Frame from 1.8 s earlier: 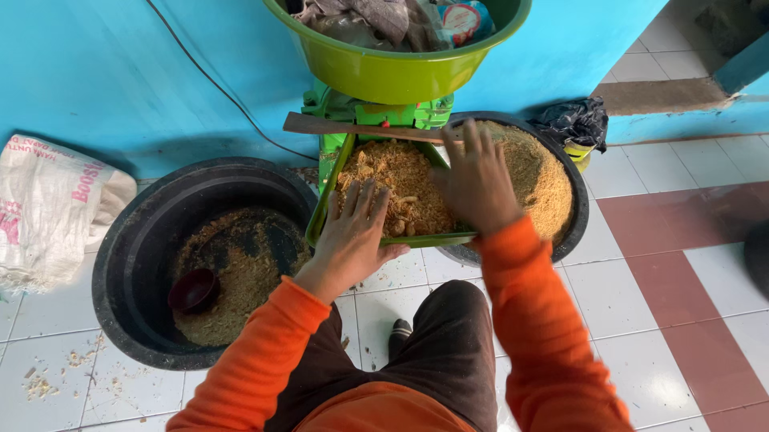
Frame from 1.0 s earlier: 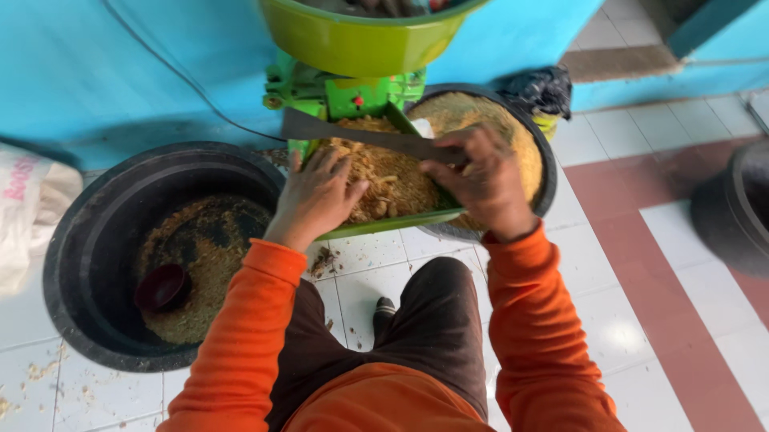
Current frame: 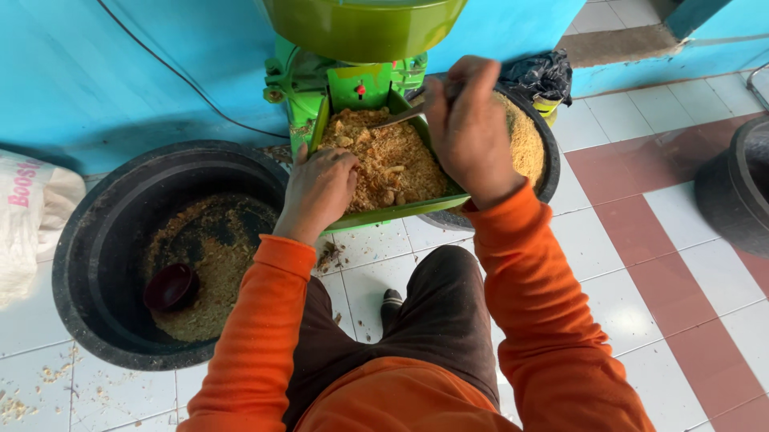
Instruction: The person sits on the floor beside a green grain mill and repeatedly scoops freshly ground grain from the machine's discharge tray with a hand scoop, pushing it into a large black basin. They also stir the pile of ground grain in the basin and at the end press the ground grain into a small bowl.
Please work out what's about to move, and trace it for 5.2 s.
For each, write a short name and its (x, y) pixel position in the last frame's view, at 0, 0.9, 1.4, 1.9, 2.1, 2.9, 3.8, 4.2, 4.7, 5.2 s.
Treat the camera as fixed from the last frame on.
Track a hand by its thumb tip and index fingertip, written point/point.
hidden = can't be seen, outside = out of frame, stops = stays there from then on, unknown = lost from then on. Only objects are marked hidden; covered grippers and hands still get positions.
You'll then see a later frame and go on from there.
wooden spatula: (411, 113) (389, 114) (384, 115) (414, 114) (413, 118) (394, 126) (412, 127) (388, 135) (398, 133) (406, 139)
left hand: (351, 173)/(352, 164) (349, 171)/(350, 171) (347, 168)/(350, 166) (343, 165)/(348, 160) (338, 172)/(346, 161) (339, 162)/(343, 155) (326, 147)/(344, 124) (336, 162)/(341, 157) (362, 164)/(359, 161) (361, 155)/(355, 148)
right hand: (428, 86)/(452, 78) (409, 106)/(432, 99) (397, 108)/(419, 100) (449, 93)/(477, 86) (442, 102)/(464, 99) (425, 127)/(445, 119) (452, 113)/(471, 107) (418, 142)/(435, 138) (422, 142)/(439, 135) (432, 142)/(452, 137)

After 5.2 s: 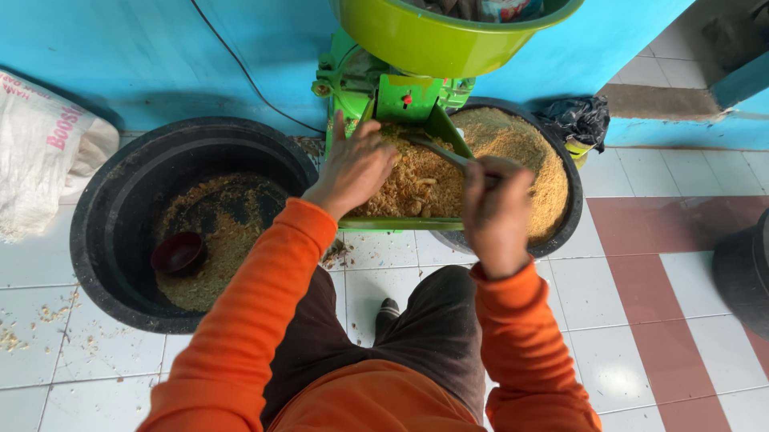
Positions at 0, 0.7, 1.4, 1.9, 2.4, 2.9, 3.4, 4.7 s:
wooden spatula: (447, 155) (426, 160) (446, 152) (450, 143) (449, 141) (443, 155) (445, 153) (456, 162)
left hand: (394, 162)/(388, 153) (370, 173)/(369, 154) (383, 185)/(381, 172) (380, 185)/(381, 172) (375, 180)/(377, 171) (370, 177)/(379, 174) (368, 177)/(379, 172) (390, 178)/(385, 170)
right hand: (470, 162)/(491, 161) (457, 175)/(474, 178) (474, 160)/(492, 158) (480, 150)/(501, 149) (477, 143)/(495, 142) (469, 172)/(484, 175) (466, 169)/(480, 169) (483, 172)/(496, 173)

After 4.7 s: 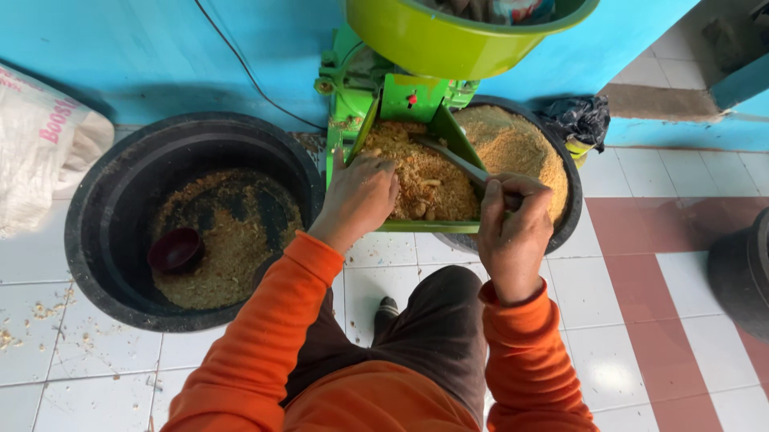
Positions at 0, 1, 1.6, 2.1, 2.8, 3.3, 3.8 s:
wooden spatula: (463, 164) (435, 163) (454, 150) (487, 166) (454, 169) (435, 162) (440, 157)
left hand: (393, 178)/(388, 170) (394, 183)/(387, 179) (395, 181)/(390, 178) (393, 183)/(387, 185) stops
right hand: (490, 175)/(504, 177) (455, 185)/(467, 186) (480, 169)/(492, 169) (533, 180)/(554, 185) (482, 192)/(493, 191) (446, 192)/(454, 187) (453, 185)/(458, 182)

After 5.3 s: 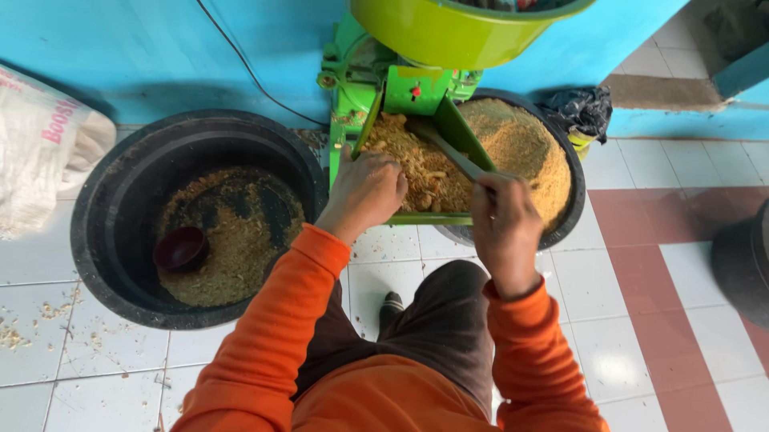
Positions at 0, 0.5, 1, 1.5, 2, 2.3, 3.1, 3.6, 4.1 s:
wooden spatula: (457, 157) (468, 169) (436, 152) (483, 165) (448, 148) (543, 175) (448, 149) (481, 168) (457, 153)
right hand: (480, 187)/(485, 184) (492, 185)/(506, 183) (444, 180)/(450, 176) (515, 183)/(522, 186) (464, 175)/(465, 172) (604, 180)/(625, 184) (482, 177)/(494, 169) (523, 181)/(536, 178) (482, 174)/(495, 172)

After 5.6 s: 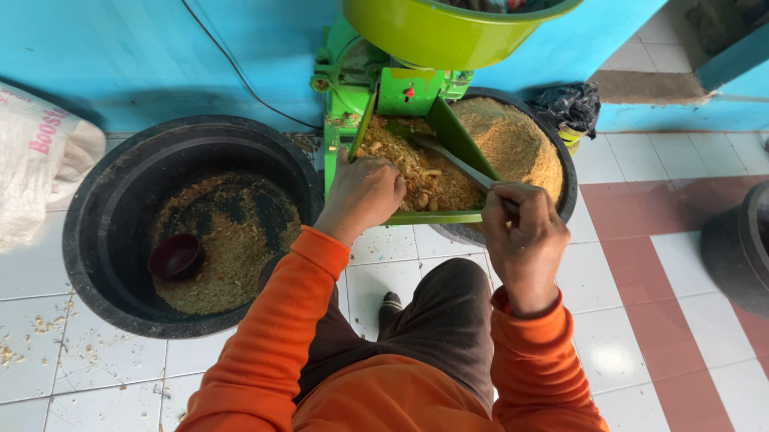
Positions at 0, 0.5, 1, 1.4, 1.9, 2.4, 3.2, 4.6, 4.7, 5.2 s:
wooden spatula: (466, 169) (451, 165) (495, 177) (439, 150) (455, 152) (428, 149) (488, 155) (503, 159) (511, 169) (464, 149)
left hand: (397, 179)/(386, 189) (398, 178)/(387, 188) (398, 180)/(387, 189) (397, 180)/(386, 187) (396, 180)/(384, 192) (398, 180)/(386, 189) (391, 188)/(394, 182) (390, 187)/(392, 181) (388, 186)/(394, 177) (384, 181)/(388, 171)
right hand: (495, 193)/(504, 194) (480, 190)/(489, 186) (532, 201)/(542, 196) (450, 174)/(454, 172) (497, 168)/(507, 161) (439, 175)/(444, 173) (518, 166)/(526, 161) (566, 183)/(571, 179) (576, 185)/(583, 182) (494, 172)/(498, 165)

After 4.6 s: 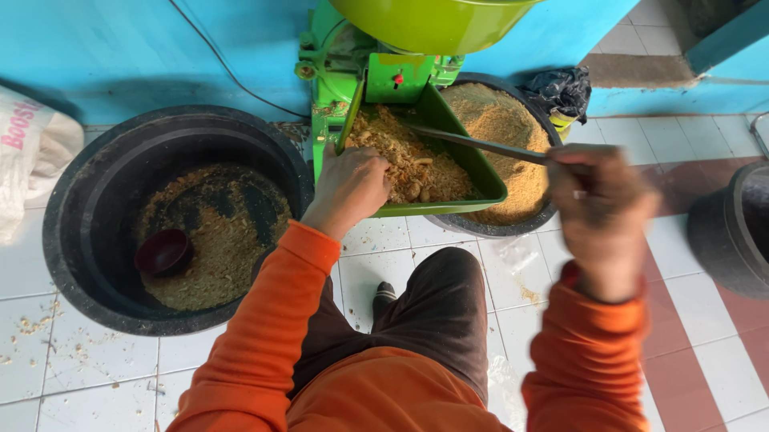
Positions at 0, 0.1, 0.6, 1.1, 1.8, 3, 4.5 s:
wooden spatula: (495, 148) (503, 158) (455, 138) (445, 154) (429, 143) (525, 151) (460, 138)
left hand: (381, 178)/(383, 172) (379, 177)/(385, 167) (375, 172)/(379, 162) (374, 171)/(375, 162) (377, 168)/(378, 158) (406, 189)/(412, 180) (348, 150)/(343, 155)
right hand: (559, 171)/(564, 167) (569, 174)/(577, 170) (486, 161)/(490, 154) (455, 172)/(469, 156) (456, 169)/(460, 164) (600, 185)/(597, 170) (499, 168)/(479, 159)

